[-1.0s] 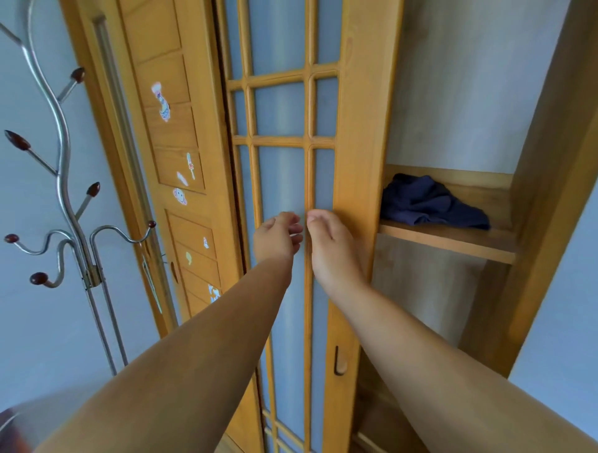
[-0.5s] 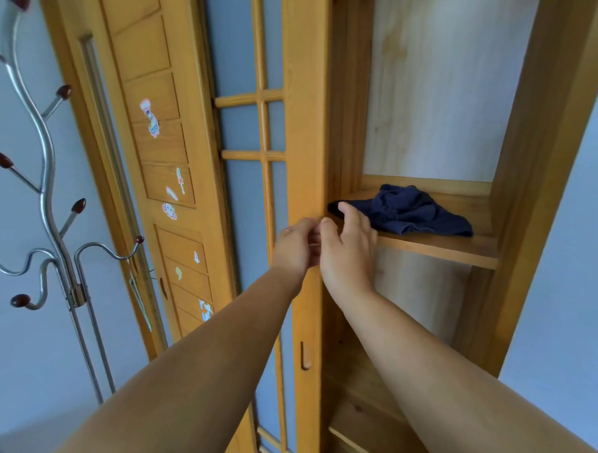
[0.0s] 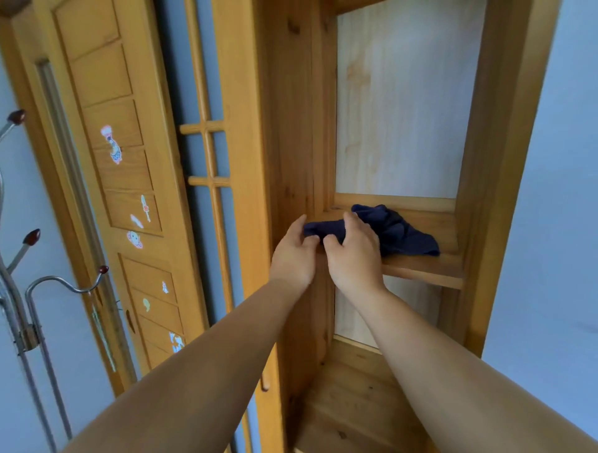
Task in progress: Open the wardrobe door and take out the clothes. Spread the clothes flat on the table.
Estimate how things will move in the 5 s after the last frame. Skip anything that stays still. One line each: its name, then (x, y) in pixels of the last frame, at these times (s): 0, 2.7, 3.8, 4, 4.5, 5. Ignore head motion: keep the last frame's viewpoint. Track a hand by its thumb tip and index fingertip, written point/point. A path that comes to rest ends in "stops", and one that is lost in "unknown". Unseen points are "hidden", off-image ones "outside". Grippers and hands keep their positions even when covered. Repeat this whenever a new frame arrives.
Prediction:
navy blue T-shirt: (385, 232) outside hidden hidden hidden hidden
left hand: (319, 241)/(311, 218) outside unknown
right hand: (331, 230)/(348, 207) outside unknown

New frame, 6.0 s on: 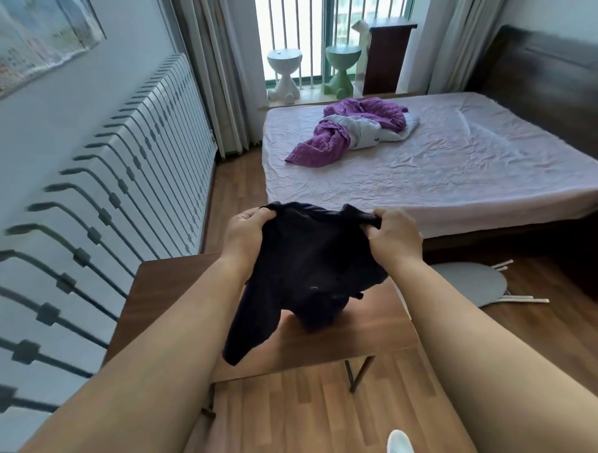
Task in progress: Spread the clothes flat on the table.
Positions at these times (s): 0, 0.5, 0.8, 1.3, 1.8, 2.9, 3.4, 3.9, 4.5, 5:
navy blue T-shirt: (306, 266) (314, 274) (317, 289) (304, 277) (315, 270) (313, 247) (325, 281) (323, 268) (326, 295) (367, 303)
left hand: (275, 212)/(283, 215) (268, 228)/(272, 233) (303, 252)/(299, 213) (303, 269)/(305, 258) (281, 236)/(283, 231) (268, 168)/(272, 173) (300, 236)/(300, 222) (321, 206)/(323, 214) (282, 211)/(295, 208) (280, 244)/(286, 249)
right hand: (367, 222)/(370, 228) (352, 217)/(349, 224) (328, 222)/(319, 224) (348, 204)/(341, 202) (386, 211)/(378, 208) (405, 207)/(404, 213) (377, 218)/(360, 215) (367, 238)/(351, 225) (339, 324)/(348, 281) (399, 249)/(386, 249)

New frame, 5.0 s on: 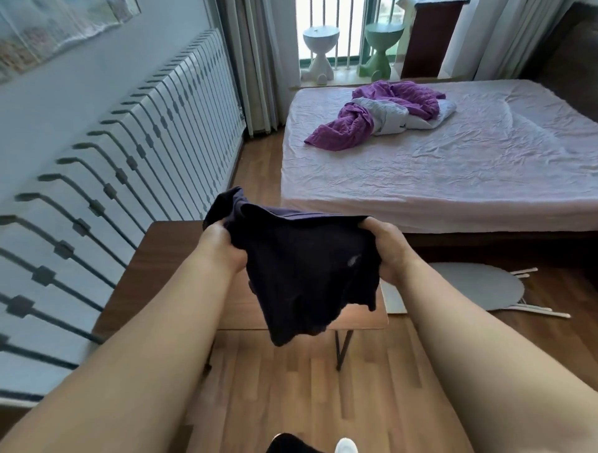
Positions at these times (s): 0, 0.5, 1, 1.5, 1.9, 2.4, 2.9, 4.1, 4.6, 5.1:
navy blue T-shirt: (304, 266) (319, 298) (302, 275) (297, 276) (294, 277) (296, 275) (297, 278) (304, 277) stops
left hand: (244, 208)/(254, 214) (254, 242)/(258, 259) (251, 235)/(246, 237) (245, 237)/(247, 236) (254, 237)/(249, 217) (255, 218)/(252, 222) (294, 249)/(293, 229) (319, 260)/(320, 236) (324, 249)/(322, 226) (319, 244)/(315, 222)
right hand: (354, 224)/(346, 225) (353, 238)/(357, 245) (348, 224)/(352, 221) (338, 220)/(333, 221) (333, 227)/(337, 217) (309, 247)/(314, 228) (311, 241)/(316, 226) (345, 231)/(348, 230) (354, 226)/(362, 210) (336, 244)/(354, 229)

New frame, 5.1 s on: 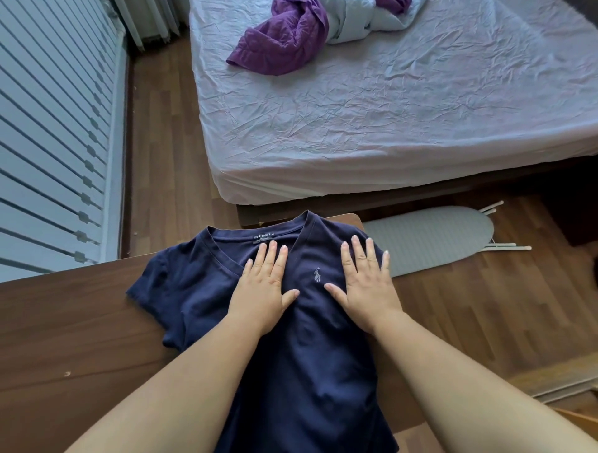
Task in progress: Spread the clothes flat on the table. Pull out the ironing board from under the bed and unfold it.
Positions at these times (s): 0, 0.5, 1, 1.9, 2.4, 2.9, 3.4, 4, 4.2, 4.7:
left hand: (298, 286)/(283, 244) (266, 326)/(234, 284) (212, 312)/(170, 285) (252, 321)/(218, 287) (277, 404)/(245, 358) (320, 430)/(282, 378) (327, 380)/(291, 337) (377, 296)/(342, 281) (419, 270)/(405, 279) (587, 270)/(545, 282)
right hand: (326, 282)/(348, 245) (326, 305)/(340, 259) (291, 325)/(307, 282) (287, 328)/(303, 283) (321, 381)/(329, 333) (344, 426)/(344, 364) (334, 399)/(344, 338) (401, 318)/(414, 284) (482, 289)/(470, 272) outside

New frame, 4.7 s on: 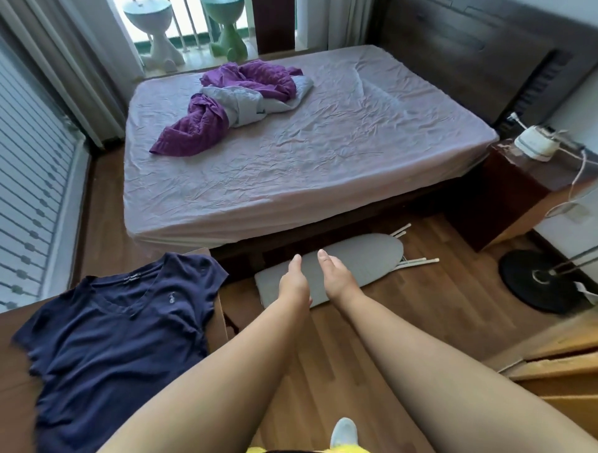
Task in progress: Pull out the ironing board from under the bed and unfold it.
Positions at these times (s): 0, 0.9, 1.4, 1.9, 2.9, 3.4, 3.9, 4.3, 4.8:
left hand: (297, 256)/(301, 271) (349, 168)/(346, 184) (338, 150)/(337, 164) (350, 170)/(350, 183) (319, 243)/(320, 250) (313, 260)/(313, 268) (312, 281)/(314, 284) (312, 297)/(309, 304) (324, 300)/(312, 280)
right hand: (321, 252)/(320, 255) (372, 164)/(368, 175) (356, 147)/(352, 160) (367, 159)/(364, 172) (333, 235)/(333, 243) (328, 251)/(329, 257) (321, 266)/(323, 268) stops

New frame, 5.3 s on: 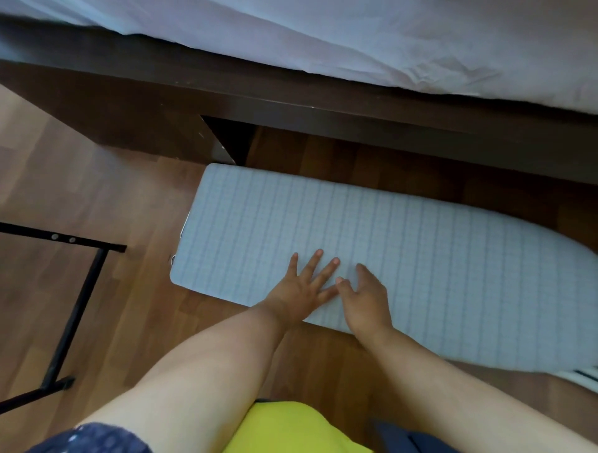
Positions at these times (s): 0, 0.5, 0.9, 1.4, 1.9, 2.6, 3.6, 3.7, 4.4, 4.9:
grey striped ironing board: (383, 266) (381, 268) (382, 263) (387, 242) (394, 241) (466, 263) hidden hidden hidden hidden
left hand: (303, 303)/(343, 276) (319, 308)/(349, 276) (321, 301)/(339, 266) (322, 285)/(346, 249) (301, 269)/(340, 231) (354, 300)/(455, 206) unknown
right hand: (343, 274)/(361, 264) (344, 326)/(354, 276) (367, 310)/(365, 267) (393, 295)/(382, 250) (417, 282)/(404, 244) outside unknown

